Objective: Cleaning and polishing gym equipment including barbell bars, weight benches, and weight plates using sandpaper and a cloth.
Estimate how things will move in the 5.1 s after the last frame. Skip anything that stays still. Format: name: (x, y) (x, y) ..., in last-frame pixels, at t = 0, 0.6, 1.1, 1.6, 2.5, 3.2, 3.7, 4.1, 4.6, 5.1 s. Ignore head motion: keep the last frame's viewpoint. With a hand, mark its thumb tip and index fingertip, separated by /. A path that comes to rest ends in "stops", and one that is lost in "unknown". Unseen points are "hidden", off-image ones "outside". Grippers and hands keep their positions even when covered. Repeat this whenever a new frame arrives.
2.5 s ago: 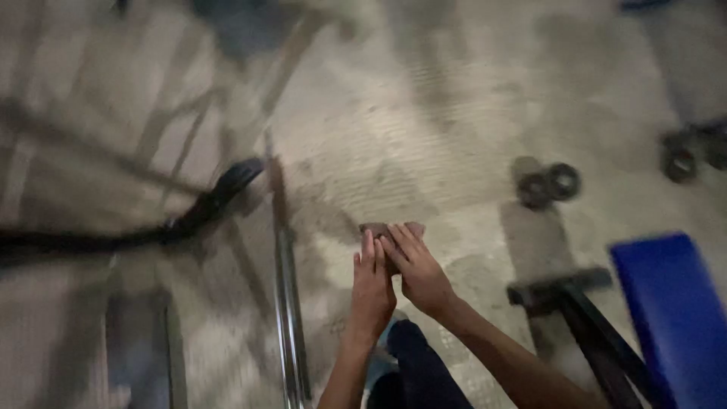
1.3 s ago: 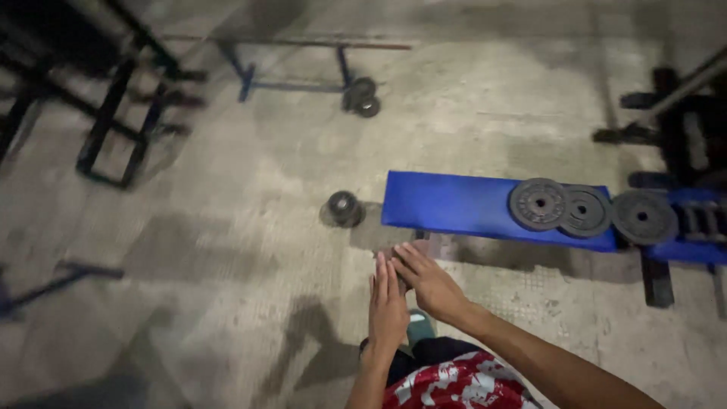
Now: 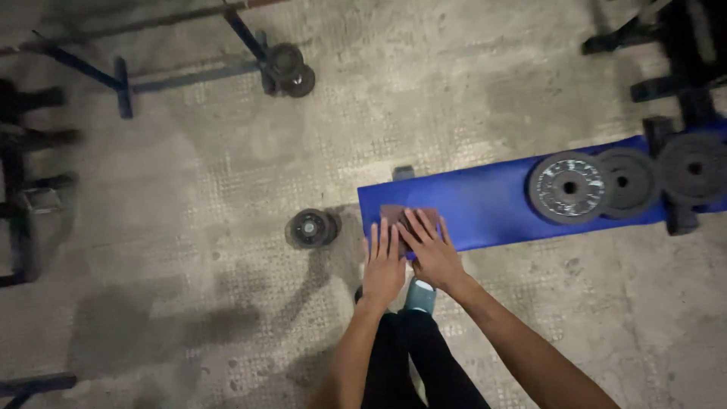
brown sandpaper sheet: (407, 225) (396, 223) (380, 191) (387, 185) (389, 178) (417, 175) (429, 220) (444, 172) (452, 208) (469, 206)
left hand: (405, 259)/(393, 226) (401, 253)/(392, 225) (383, 221)/(373, 194) (391, 209)/(382, 187) (393, 205)/(388, 180) (417, 200)/(415, 176) (426, 246)/(425, 222) (438, 199)/(441, 174) (448, 234)/(450, 210) (467, 235)/(463, 208)
right hand: (415, 260)/(399, 224) (397, 241)/(396, 219) (380, 206)/(379, 185) (389, 200)/(390, 178) (395, 194)/(394, 174) (421, 195)/(420, 171) (429, 245)/(432, 218) (445, 190)/(447, 168) (453, 226)/(456, 203) (467, 230)/(465, 204)

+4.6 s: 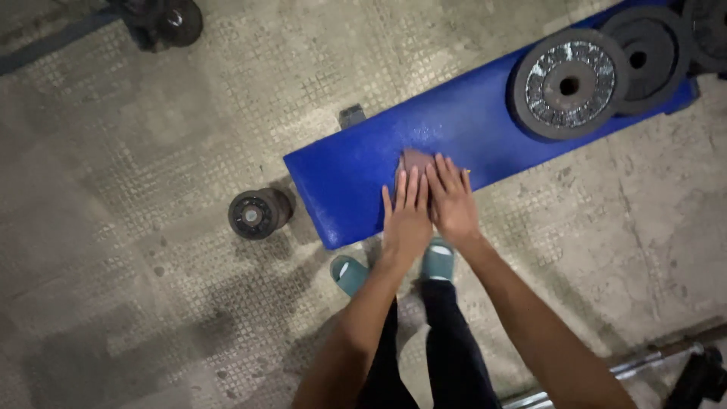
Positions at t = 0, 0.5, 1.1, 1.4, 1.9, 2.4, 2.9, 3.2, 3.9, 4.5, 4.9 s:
brown sandpaper sheet: (426, 172) (445, 165) (450, 100) (487, 153) (471, 117) (448, 95) (491, 150) (510, 148) (500, 163) (486, 163) (481, 153)
left hand: (428, 208)/(424, 174) (453, 204)/(442, 169) (466, 137)/(455, 103) (499, 187)/(489, 156) (485, 155)/(478, 122) (452, 134)/(451, 98) (494, 189)/(495, 154) (502, 186)/(512, 152) (495, 196)/(507, 163) (481, 198)/(491, 161) (474, 188)/(483, 152)
right hand: (433, 196)/(431, 164) (453, 198)/(443, 163) (471, 126)/(465, 92) (503, 183)/(503, 148) (488, 147)/(490, 112) (455, 121)/(459, 87) (500, 178)/(510, 146) (513, 172)/(528, 144) (500, 189)/(519, 159) (486, 187)/(504, 157) (482, 176)/(498, 144)

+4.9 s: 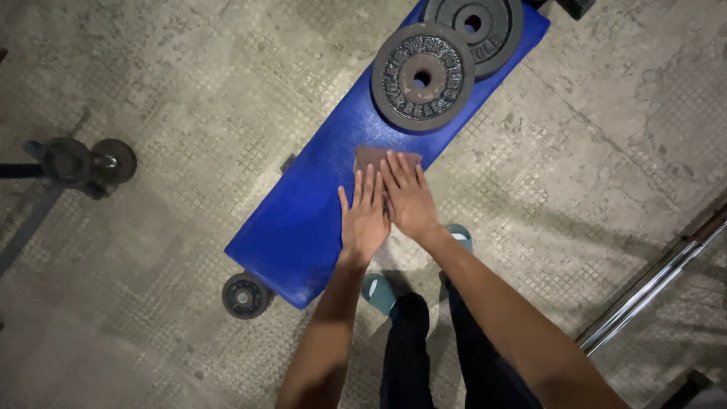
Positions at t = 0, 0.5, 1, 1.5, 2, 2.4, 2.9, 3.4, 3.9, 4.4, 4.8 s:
brown sandpaper sheet: (385, 168) (393, 160) (362, 164) (353, 169) (363, 167) (365, 169) (359, 175) stops
weight plate with raised lettering ring: (423, 77) (423, 77) (423, 77) (423, 77) (423, 77) (423, 77) (423, 77) (424, 70) (424, 73) (444, 61) (479, 21)
left hand: (386, 207)/(377, 173) (393, 198)/(386, 163) (381, 194)/(358, 164) (374, 197)/(348, 170) (391, 193)/(360, 167) (409, 178)/(372, 153) (445, 99)/(410, 63) (429, 64)/(388, 22) (422, 71)/(386, 17) (441, 57)/(403, 10) (474, 22)/outside
right hand: (385, 195)/(384, 162) (393, 185)/(395, 152) (374, 184)/(364, 151) (365, 188)/(354, 157) (389, 184)/(376, 153) (421, 157)/(411, 123) (451, 99)/(458, 60) (447, 74)/(473, 25) (452, 71)/(485, 25) (478, 57)/(504, 11) (518, 12)/outside

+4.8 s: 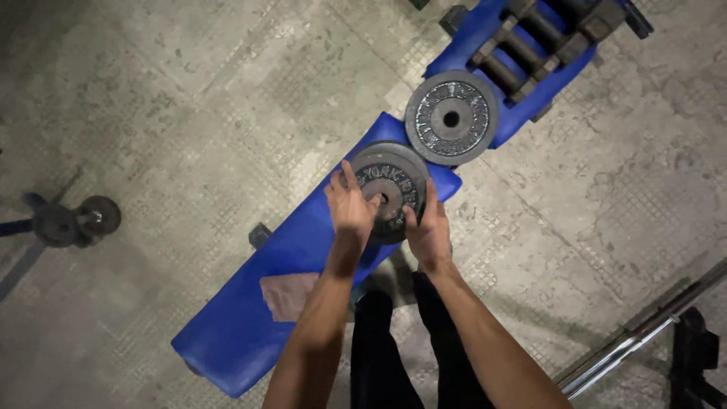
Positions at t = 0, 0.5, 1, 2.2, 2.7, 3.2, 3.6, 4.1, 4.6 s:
weight plate with raised lettering ring: (383, 199) (420, 168) (462, 120) (457, 119) (457, 119) (457, 119) (457, 119) (457, 119) hidden
smooth grey 10 lb weight plate: (389, 153) (389, 153) (389, 153) (384, 188) (385, 186) (385, 187) (384, 196) (417, 171) (463, 113)
left hand: (379, 199)/(342, 161) (418, 169)/(385, 124) (460, 120)/(437, 69) (382, 188)/(352, 155) (384, 187)/(348, 152) (383, 190)/(349, 155) (383, 196)/(346, 166) (415, 175)/(383, 136) (459, 120)/(434, 76)
right hand: (407, 208)/(432, 179) (449, 178)/(473, 155) (489, 135)/(510, 119) (403, 203)/(431, 176) (388, 194)/(436, 173) (387, 193)/(433, 171) (386, 198)/(426, 178) (421, 176)/(466, 154) (467, 118)/(524, 97)

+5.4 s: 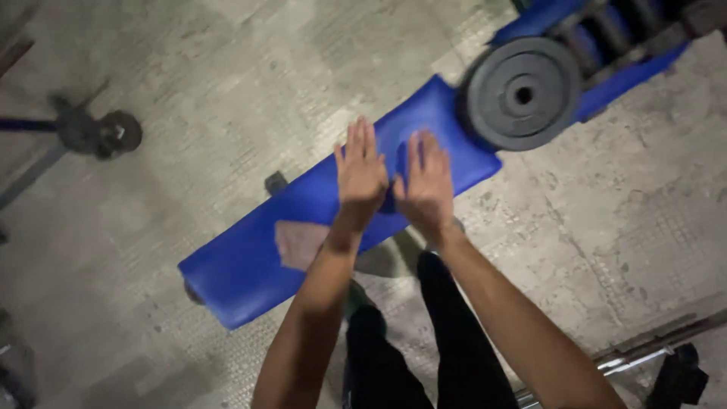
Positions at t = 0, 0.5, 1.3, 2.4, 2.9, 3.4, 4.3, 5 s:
brown sandpaper sheet: (302, 244) (327, 240) (296, 213) (383, 205) (397, 182) (363, 158) (412, 152) (389, 182)
left hand: (382, 158)/(368, 123) (300, 284)/(296, 254) (295, 257)/(278, 222) (361, 246)/(370, 211) (375, 216)/(387, 186) (360, 202)/(354, 158) (399, 191)/(404, 153) (383, 232)/(381, 185)
right hand: (396, 176)/(420, 131) (309, 287)/(304, 256) (292, 254)/(280, 225) (358, 241)/(374, 215) (375, 214)/(392, 188) (352, 194)/(360, 164) (397, 183)/(411, 155) (380, 223)/(388, 192)

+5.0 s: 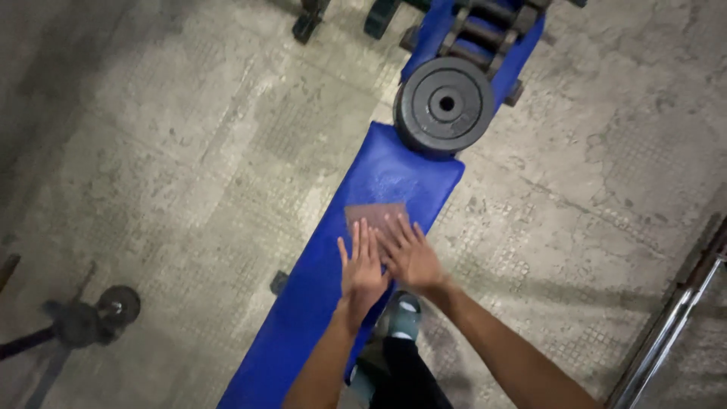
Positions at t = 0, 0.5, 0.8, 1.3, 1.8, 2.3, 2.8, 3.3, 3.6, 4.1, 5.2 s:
brown sandpaper sheet: (376, 224) (406, 201) (360, 215) (425, 187) (406, 179) (388, 177) (396, 180) (395, 180) (393, 182) (389, 184) (394, 172)
left hand: (392, 268)/(369, 228) (396, 245)/(401, 204) (374, 258)/(350, 221) (410, 226)/(419, 189) (397, 220)/(398, 181) (392, 218)/(384, 180) (397, 218)/(389, 183) (398, 234)/(388, 184) (390, 235)/(386, 185) (378, 235)/(383, 188) (378, 198)/(392, 171)
right hand: (385, 261)/(378, 231) (395, 233)/(406, 204) (364, 248)/(360, 215) (411, 220)/(425, 191) (397, 210)/(405, 179) (386, 209)/(388, 179) (395, 211)/(396, 182) (389, 216)/(396, 183) (382, 212)/(394, 182) (379, 210)/(390, 184) (389, 201)/(396, 174)

